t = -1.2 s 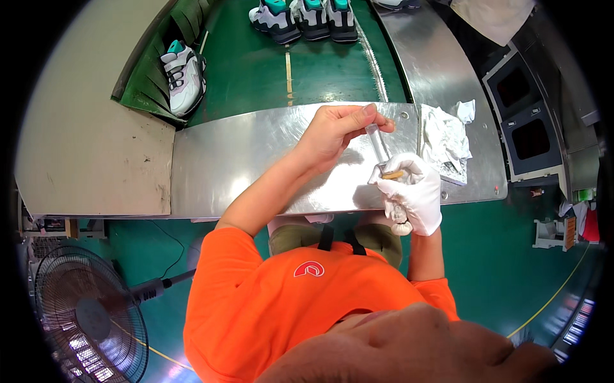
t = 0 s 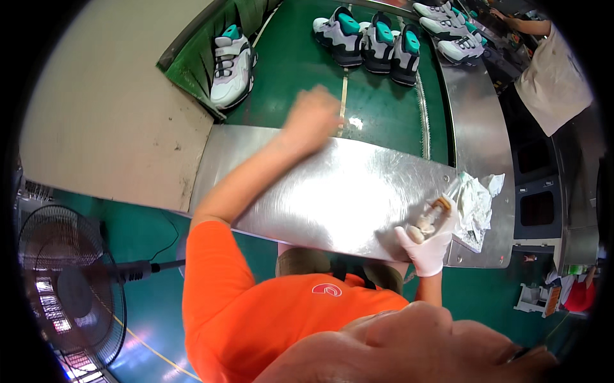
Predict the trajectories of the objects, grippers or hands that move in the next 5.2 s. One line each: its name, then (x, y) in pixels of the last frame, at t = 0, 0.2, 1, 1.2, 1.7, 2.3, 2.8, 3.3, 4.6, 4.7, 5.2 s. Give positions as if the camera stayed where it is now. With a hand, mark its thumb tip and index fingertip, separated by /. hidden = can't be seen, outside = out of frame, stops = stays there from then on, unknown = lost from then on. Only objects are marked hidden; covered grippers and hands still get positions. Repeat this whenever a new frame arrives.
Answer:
clear glue syringe with green tip: (443, 202) (457, 202) (454, 221) (451, 222) (453, 210) (458, 267) (448, 256) (455, 261) (450, 276) (451, 276) (444, 274)
white and black sneaker with teal insert: (231, 69) (231, 57) (222, 57) stops
white and black sneaker with teal insert: (339, 38) (339, 38) (342, 39) (338, 54) (347, 83) (356, 216) (354, 216) (353, 219) (351, 218) (351, 218) (359, 216)
left hand: (336, 121)/(335, 107) (244, 85)/(243, 68) (358, 31)/(334, 16) (338, 50)/(331, 30) (335, 96)/(336, 64) (324, 238)/(336, 242) (325, 237)/(338, 241) (325, 243)/(340, 244) (325, 255)/(345, 255) (325, 255)/(345, 255) (332, 244)/(354, 239)
right hand: (399, 227)/(442, 196) (417, 220)/(457, 198) (421, 235)/(456, 214) (420, 235)/(455, 215) (420, 221)/(456, 207) (479, 320)/(461, 259) (488, 311)/(448, 242) (492, 311)/(454, 255) (468, 321)/(452, 278) (467, 320)/(452, 280) (445, 327)/(442, 279)

